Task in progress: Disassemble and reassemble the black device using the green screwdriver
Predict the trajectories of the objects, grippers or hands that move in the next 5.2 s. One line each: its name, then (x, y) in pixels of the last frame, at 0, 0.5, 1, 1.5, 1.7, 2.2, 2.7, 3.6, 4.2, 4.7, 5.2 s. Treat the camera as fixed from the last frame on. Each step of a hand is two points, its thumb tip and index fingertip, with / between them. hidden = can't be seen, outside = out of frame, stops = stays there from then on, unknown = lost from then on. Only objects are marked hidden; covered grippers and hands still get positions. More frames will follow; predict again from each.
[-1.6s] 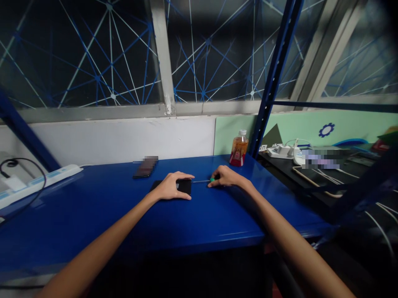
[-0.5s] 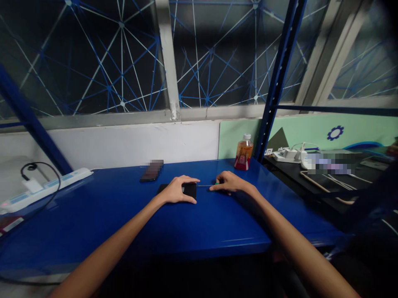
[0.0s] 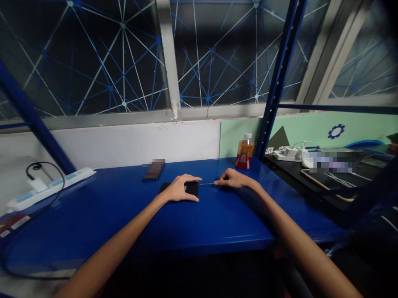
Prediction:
right hand: (215, 183)/(225, 187) (212, 182)/(223, 191) (214, 189)/(219, 183) (215, 185)/(223, 189) (215, 188)/(222, 187) (213, 181)/(219, 184) (213, 189)/(220, 185) (212, 179)/(221, 185) (213, 187)/(220, 184) stops

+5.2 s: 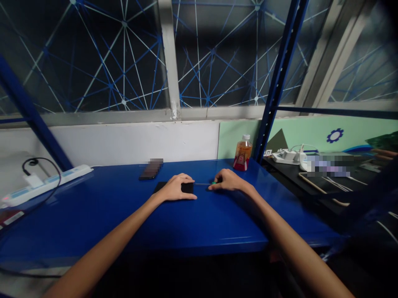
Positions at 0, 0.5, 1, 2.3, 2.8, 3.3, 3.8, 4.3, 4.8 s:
left hand: (196, 198)/(197, 183) (196, 199)/(197, 183) (196, 199)/(197, 183) (196, 198)/(197, 183) (199, 201)/(200, 186) (200, 199)/(201, 183) (200, 198)/(204, 182) (193, 202)/(195, 177) (192, 198)/(192, 176)
right hand: (209, 188)/(219, 188) (208, 184)/(216, 186) (209, 185)/(215, 186) (210, 190)/(216, 185) (211, 185)/(219, 182) (212, 184)/(220, 181) (212, 180)/(219, 179) (208, 191)/(220, 193) (208, 194)/(219, 196)

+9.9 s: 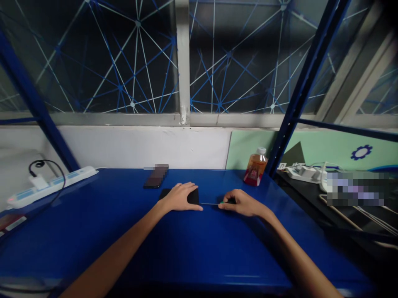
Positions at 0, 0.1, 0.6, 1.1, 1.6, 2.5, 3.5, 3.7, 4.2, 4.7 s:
green-handled screwdriver: (223, 204) (223, 201) (222, 202) (222, 203) (222, 202) (222, 201) (223, 199) (224, 197) (233, 191) (236, 190)
left hand: (202, 209)/(199, 185) (201, 209)/(200, 185) (201, 208)/(199, 185) (201, 207)/(199, 186) (202, 208)/(199, 186) (202, 208)/(198, 185) (201, 208)/(202, 189) (203, 203)/(203, 196) (207, 196)/(206, 196) (192, 212)/(195, 191)
right hand: (220, 204)/(228, 210) (219, 204)/(226, 207) (219, 199)/(224, 205) (219, 209)/(224, 204) (219, 210)/(225, 203) (216, 205)/(225, 204) (219, 201)/(227, 201) (220, 199)/(229, 200) (229, 190)/(237, 193) (231, 189)/(239, 194)

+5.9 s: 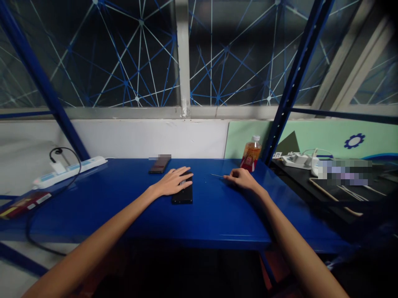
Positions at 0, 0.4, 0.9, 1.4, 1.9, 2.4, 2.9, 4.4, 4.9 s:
green-handled screwdriver: (228, 178) (228, 177) (225, 179) (220, 183) stops
left hand: (190, 184)/(194, 175) (190, 181)/(184, 176) (188, 176)/(178, 178) (184, 172)/(187, 170) (185, 171)/(187, 171) unknown
right hand: (224, 176)/(232, 181) (224, 176)/(230, 181) (220, 177)/(229, 185) (215, 181)/(224, 189) (215, 181)/(223, 188) (214, 181)/(221, 188) (216, 186)/(223, 186) (216, 187)/(225, 188) (219, 181)/(221, 184)

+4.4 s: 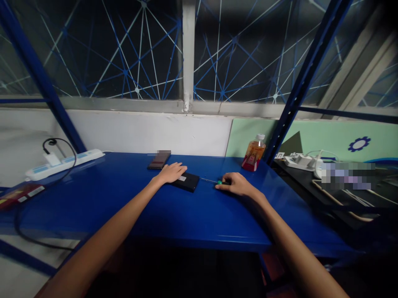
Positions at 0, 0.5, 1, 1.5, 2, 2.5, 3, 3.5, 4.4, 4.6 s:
left hand: (186, 169)/(187, 167) (186, 169)/(187, 168) (186, 169)/(186, 168) (186, 169)/(187, 168) (185, 169)/(186, 169) (195, 174)/(195, 172) (196, 175)/(196, 173) (195, 175)/(196, 173) (206, 183)/(208, 178) (206, 185)/(208, 179)
right hand: (217, 186)/(227, 186) (220, 179)/(222, 182) (218, 187)/(225, 186) (218, 181)/(229, 187) (218, 178)/(226, 186) (217, 183)/(224, 184) (218, 185)/(225, 183) (217, 184)/(226, 183) (219, 176)/(226, 183) (219, 176)/(226, 183)

